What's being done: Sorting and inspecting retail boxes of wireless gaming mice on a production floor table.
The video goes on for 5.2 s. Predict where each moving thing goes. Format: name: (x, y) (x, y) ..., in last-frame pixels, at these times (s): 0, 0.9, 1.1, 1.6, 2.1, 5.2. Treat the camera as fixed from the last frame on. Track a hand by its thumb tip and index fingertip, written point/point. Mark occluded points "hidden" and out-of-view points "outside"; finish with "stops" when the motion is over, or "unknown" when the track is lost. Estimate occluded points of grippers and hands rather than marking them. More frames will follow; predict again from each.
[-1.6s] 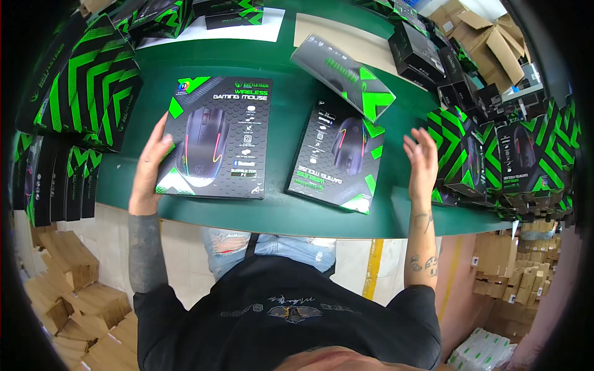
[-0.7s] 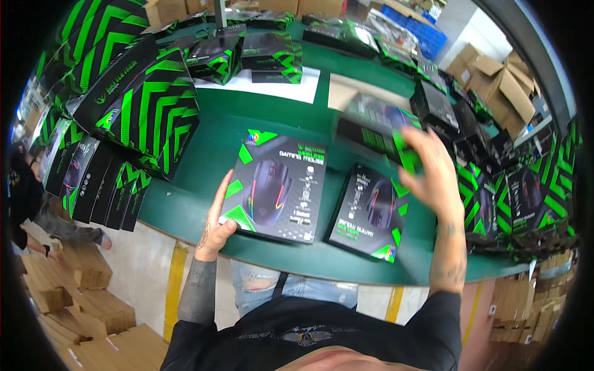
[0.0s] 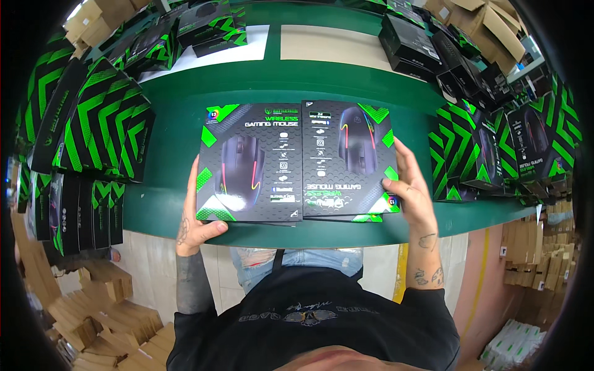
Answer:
black and green gaming mouse box: (251, 162) (250, 169) (246, 171) (249, 170) (258, 177) hidden
black and green gaming mouse box: (353, 219) hidden hidden hidden hidden (343, 167)
left hand: (222, 221)/(198, 156) (240, 237)/(198, 162) (236, 235)/(194, 176) (191, 215)/(188, 203) (229, 236)/(201, 192) (259, 224)/(221, 167)
right hand: (384, 179)/(395, 135) (424, 118)/(403, 100) (425, 121)/(402, 102) (427, 132)/(402, 99) (374, 135)/(391, 95) (425, 136)/(411, 129)

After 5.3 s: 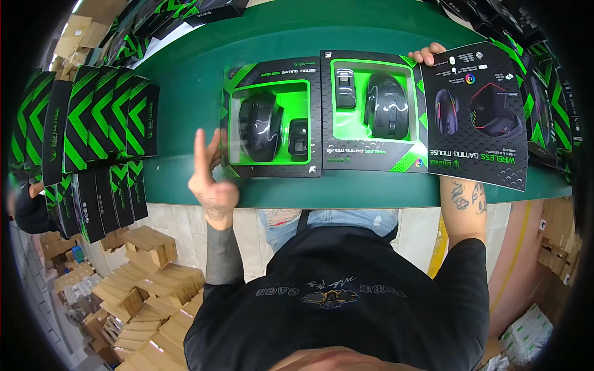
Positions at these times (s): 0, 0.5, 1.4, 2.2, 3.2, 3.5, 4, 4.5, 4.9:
black and green gaming mouse box: (274, 119) (268, 130) (291, 114) outside outside outside outside hidden hidden
black and green gaming mouse box: (373, 111) (384, 117) (381, 118) outside outside outside outside hidden hidden
black and green gaming mouse box: outside outside outside outside outside outside outside outside (256, 97)
black and green gaming mouse box: hidden hidden outside outside outside outside outside (252, 46) (197, 148)
black and green gaming mouse box: hidden hidden outside outside outside outside outside outside (327, 79)
black and green gaming mouse box: hidden hidden hidden outside outside outside outside outside (361, 55)
left hand: (226, 169)/(202, 142) (223, 179)/(217, 164) (270, 178)/(229, 128) (238, 101)/(225, 80) outside outside outside (187, 23)/(191, 8) (276, 218)/(256, 167)
right hand: (471, 67)/(454, 55) (504, 88)/(478, 72) (398, 188)/(407, 116) (338, 67)/(340, 57) outside outside/(439, 9) outside/(439, 14) outside (394, 145)/(398, 119)

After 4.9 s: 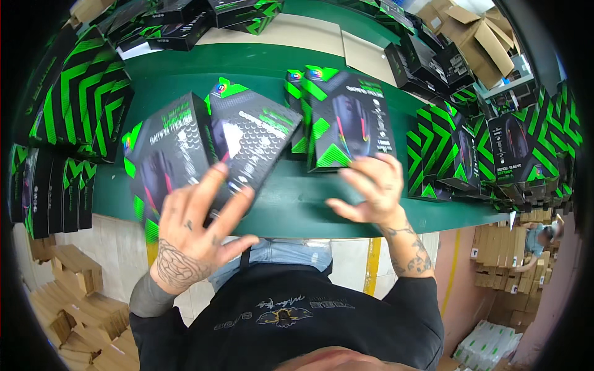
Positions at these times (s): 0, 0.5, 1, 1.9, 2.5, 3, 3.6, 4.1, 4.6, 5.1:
black and green gaming mouse box: (172, 167) (181, 223) (161, 205) (156, 186) (253, 130) (227, 164) (228, 129) (228, 145) (231, 140) (198, 144)
black and green gaming mouse box: (350, 119) (350, 128) (369, 130) (353, 123) (363, 128) (348, 123) (340, 128) (328, 146) (356, 162) (338, 174)
left hand: (241, 243)/(237, 192) (197, 183)/(160, 139) (156, 175)/(149, 158) (122, 184)/(132, 125) (189, 160)/(205, 62) (198, 208)/(182, 170) (223, 208)/(168, 149) (220, 218)/(158, 153) (155, 179)/(158, 172) (169, 176)/(172, 173)
right hand: (341, 185)/(348, 164) (376, 114)/(365, 109) (376, 116)/(359, 100) (377, 117)/(361, 103) (374, 120)/(360, 107) (380, 120)/(363, 108) (369, 135)/(357, 113) (358, 161)/(369, 134) (398, 122)/(392, 82) (255, 83)/(252, 59)

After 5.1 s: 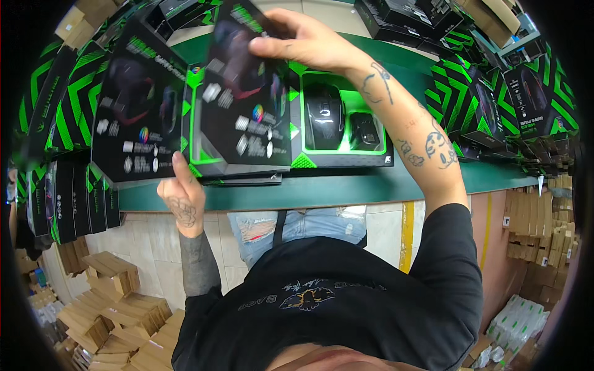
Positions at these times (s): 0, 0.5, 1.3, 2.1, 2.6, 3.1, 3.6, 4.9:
black and green gaming mouse box: (241, 180) (241, 180) (241, 180) (235, 130) (234, 128) (236, 127) (155, 175) (232, 127)
black and green gaming mouse box: (209, 125) (148, 200) (228, 104) (185, 4) hidden hidden hidden hidden
black and green gaming mouse box: hidden hidden (344, 103) (265, 45) (221, 22) stops
black and green gaming mouse box: (340, 116) (336, 128) hidden (321, 112) (322, 113) (325, 111) (331, 126) (321, 133)
left hand: (184, 160)/(187, 158) (186, 182)/(180, 160) (206, 171)/(194, 148) (218, 179)/(186, 143) (193, 159)/(199, 170) (189, 157)/(196, 166) (188, 167)/(191, 171) (229, 184)/(200, 147)
right hand: (251, 53)/(246, 34) (238, 83)/(226, 45) (359, 177)/(373, 129) (331, 72)/(356, 59) (312, 78)/(335, 52) (324, 30)/(333, 18) (234, 115)/(230, 61) (348, 186)/(347, 133)

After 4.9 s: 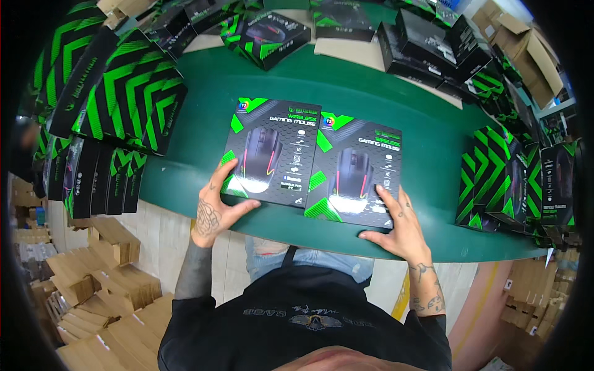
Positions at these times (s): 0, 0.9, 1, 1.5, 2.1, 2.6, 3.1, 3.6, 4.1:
black and green gaming mouse box: (272, 151) (248, 37) (229, 33) stops
black and green gaming mouse box: (355, 172) outside outside outside hidden hidden hidden hidden hidden
black and green gaming mouse box: (425, 39) (425, 39) (425, 39) (425, 39) (399, 28) (389, 28) (283, 35) (268, 128) (268, 128)
black and green gaming mouse box: (410, 63) (410, 63) (410, 63) (410, 63) (390, 56) (377, 62) (270, 91) (272, 247) (272, 247)
black and green gaming mouse box: (471, 45) (471, 45) (471, 45) (470, 57) (447, 54) (444, 61) (438, 54) (351, 168) (351, 168)
black and green gaming mouse box: hidden (474, 89) (474, 89) (474, 89) (451, 83) (446, 92) (439, 124) (376, 281) (376, 281)
left hand: (255, 203)/(235, 162) (256, 67)/(227, 43) (246, 61)/(224, 42) (357, 42)/(344, 28) (356, 18)/(353, 19) (360, 24)/(336, 20) (229, 44)/(238, 69) (244, 64)/(238, 78) (183, 237)/(205, 224)
right hand: (368, 233)/(380, 185) (373, 99)/(387, 88) (383, 91)/(402, 82) (469, 55)/(490, 76) (467, 75)/(462, 81) (463, 66)/(452, 65) (475, 58)/(462, 75) (421, 98)/(412, 107) (426, 102)/(421, 101)

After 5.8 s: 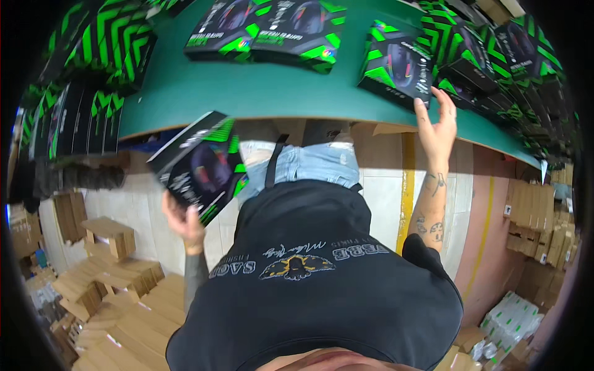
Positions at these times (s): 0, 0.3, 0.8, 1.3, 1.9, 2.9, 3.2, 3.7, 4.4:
black and green gaming mouse box: (227, 28) (227, 28) (227, 28) hidden hidden hidden (227, 109) outside outside
black and green gaming mouse box: (200, 167) (155, 85) (233, 33) (236, 55) (234, 52) (220, 68) (224, 64) outside outside
black and green gaming mouse box: (299, 32) (299, 32) (299, 32) (299, 32) (299, 32) (299, 32) (316, 89) outside outside
black and green gaming mouse box: (397, 65) (394, 61) (383, 55) (387, 65) hidden (391, 51) (316, 43) outside outside
left hand: (199, 206)/(172, 188) (112, 129)/(122, 112) (196, 45)/(199, 36) (224, 99)/(193, 55) (348, 70)/(366, 36) (185, 102)/(171, 79) (159, 95)/(182, 79) outside (229, 47)/(223, 31)
right hand: (420, 100)/(436, 89) (407, 84)/(425, 72) (398, 80)/(418, 65) (411, 79)/(420, 67) (414, 80)/(422, 69) (437, 70)/(435, 48) (354, 70)/(360, 43) outside (324, 38)/(324, 34)

